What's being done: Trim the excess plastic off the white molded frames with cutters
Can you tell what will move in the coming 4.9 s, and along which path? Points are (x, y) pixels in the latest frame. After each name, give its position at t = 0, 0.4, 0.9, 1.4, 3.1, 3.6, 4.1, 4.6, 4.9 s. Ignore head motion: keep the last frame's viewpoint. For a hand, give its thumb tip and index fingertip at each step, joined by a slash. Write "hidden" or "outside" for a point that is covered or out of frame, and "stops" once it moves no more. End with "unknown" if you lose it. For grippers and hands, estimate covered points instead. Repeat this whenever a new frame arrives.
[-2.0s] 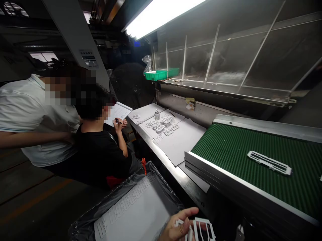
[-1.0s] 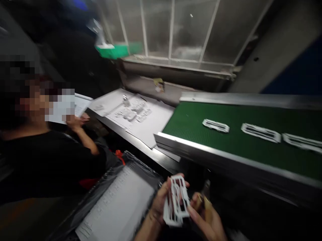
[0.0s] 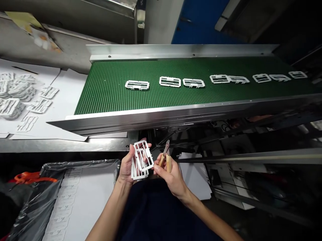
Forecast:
wooden-handled cutters: (166, 157) (166, 156) (162, 155) (170, 162) (227, 174) (200, 168) (171, 161) (128, 166) (133, 161)
stack of white plastic frames: (139, 165) (141, 164) (144, 159) (142, 158) hidden hidden outside (112, 224) (117, 216)
white molded plastic frame: (137, 85) (137, 85) (137, 85) (137, 85) (137, 85) (129, 79) (46, 122) (115, 190) (122, 183)
white molded plastic frame: (143, 155) (145, 155) (150, 152) (159, 152) hidden hidden hidden hidden hidden
left hand: (133, 145)/(146, 142) (135, 145)/(147, 141) (147, 142)/(149, 139) (151, 141)/(149, 145) unknown
right hand: (156, 165)/(157, 161) (156, 163)/(158, 160) (151, 162)/(157, 154) (170, 151)/(160, 158) (221, 173)/(222, 164) unknown

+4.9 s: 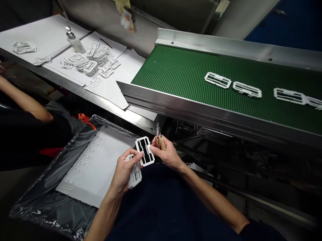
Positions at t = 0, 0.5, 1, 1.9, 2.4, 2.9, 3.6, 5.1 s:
wooden-handled cutters: (159, 139) (161, 137) (157, 143) (153, 161) (161, 167) (163, 166) (164, 164) (176, 147)
stack of white plastic frames: (134, 172) (131, 165) (122, 150) (127, 172) (128, 176) (131, 174) (139, 164) (142, 162)
white molded plastic frame: (145, 151) (147, 150) (145, 157) (145, 179) (146, 181) (149, 180) (152, 179) (161, 157)
left hand: (143, 154)/(139, 157) (139, 145)/(139, 150) (140, 142)/(138, 145) (144, 160)/(142, 167) (145, 162)/(143, 169) (148, 161)/(147, 169) (152, 160)/(150, 167) (152, 143)/(160, 142)
right hand: (151, 147)/(153, 144) (153, 145)/(156, 142) (151, 152)/(153, 149) (148, 173)/(149, 168) (175, 171)/(167, 165) (178, 169)/(174, 165) (179, 166)/(175, 161) (163, 152)/(167, 152)

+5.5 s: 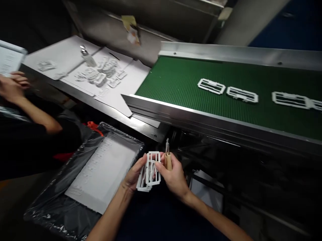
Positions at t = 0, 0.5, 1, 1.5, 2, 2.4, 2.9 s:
wooden-handled cutters: (168, 157) (180, 156) (177, 159) (165, 156) (173, 155) (168, 159) (169, 160)
stack of white plastic frames: (145, 177) (149, 171) stops
right hand: (158, 162)/(163, 163) (172, 161)/(173, 156) (174, 164)/(174, 155) (156, 161)/(161, 158) (162, 159)/(168, 159) (158, 166)/(162, 164) (158, 170)/(162, 165)

